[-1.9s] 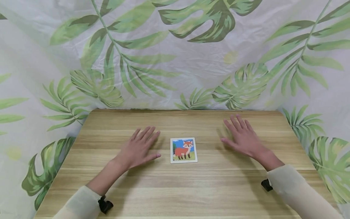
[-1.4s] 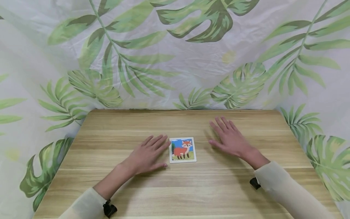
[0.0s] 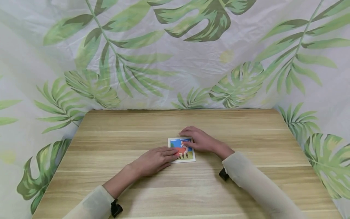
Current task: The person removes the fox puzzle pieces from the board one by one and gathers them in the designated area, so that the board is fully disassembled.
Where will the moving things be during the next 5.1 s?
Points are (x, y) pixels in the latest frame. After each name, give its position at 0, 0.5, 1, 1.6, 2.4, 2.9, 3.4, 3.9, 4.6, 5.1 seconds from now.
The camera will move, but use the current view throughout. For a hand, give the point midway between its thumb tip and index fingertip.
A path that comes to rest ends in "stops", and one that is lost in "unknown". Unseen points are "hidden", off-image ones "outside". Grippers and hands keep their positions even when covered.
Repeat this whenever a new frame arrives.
right hand: (175, 139) (171, 139) (169, 141) stops

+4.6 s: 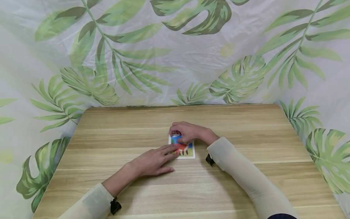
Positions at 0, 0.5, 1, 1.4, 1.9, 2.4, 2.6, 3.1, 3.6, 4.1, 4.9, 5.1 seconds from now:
blue sky and green tree puzzle piece: (175, 139) (175, 139) (175, 139) (174, 139) (175, 139) (175, 138) (175, 138) (174, 138) (175, 139) (178, 136) (195, 133) (200, 133)
right hand: (168, 138) (168, 138) (167, 138) (167, 138) (168, 138) (167, 138) (167, 138) (167, 138) (168, 137) (171, 133) (188, 131) (193, 131)

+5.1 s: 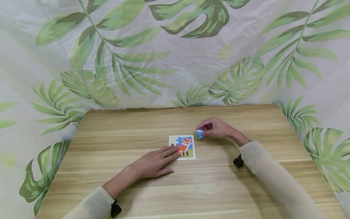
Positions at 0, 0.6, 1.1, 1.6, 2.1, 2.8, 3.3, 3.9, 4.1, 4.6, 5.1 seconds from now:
blue sky and green tree puzzle piece: (200, 134) (212, 136) (216, 137) stops
right hand: (193, 132) (204, 134) (208, 135) (208, 135) (207, 135) (196, 134) (181, 137) (175, 139) stops

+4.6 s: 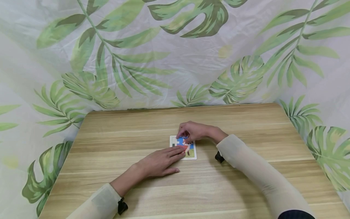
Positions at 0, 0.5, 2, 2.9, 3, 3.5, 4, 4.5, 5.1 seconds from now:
blue puzzle piece with fox ear and cheek: (182, 141) (182, 140) (183, 140) (187, 136) (187, 135) (198, 135) (210, 133) (220, 134) (228, 136)
right hand: (175, 140) (174, 141) (175, 140) (180, 136) (181, 136) (191, 134) (203, 133) (212, 134) (221, 136)

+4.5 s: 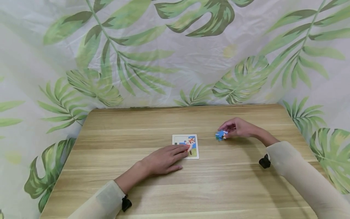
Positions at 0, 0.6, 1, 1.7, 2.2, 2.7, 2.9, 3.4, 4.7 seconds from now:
blue puzzle piece with fox ear and cheek: (223, 134) (231, 137) (233, 137) (231, 136) (232, 138) (232, 138) (232, 138) hidden hidden
right hand: (215, 134) (224, 137) (225, 137) (224, 136) (222, 135) (205, 133) (198, 134) (188, 137) (185, 139)

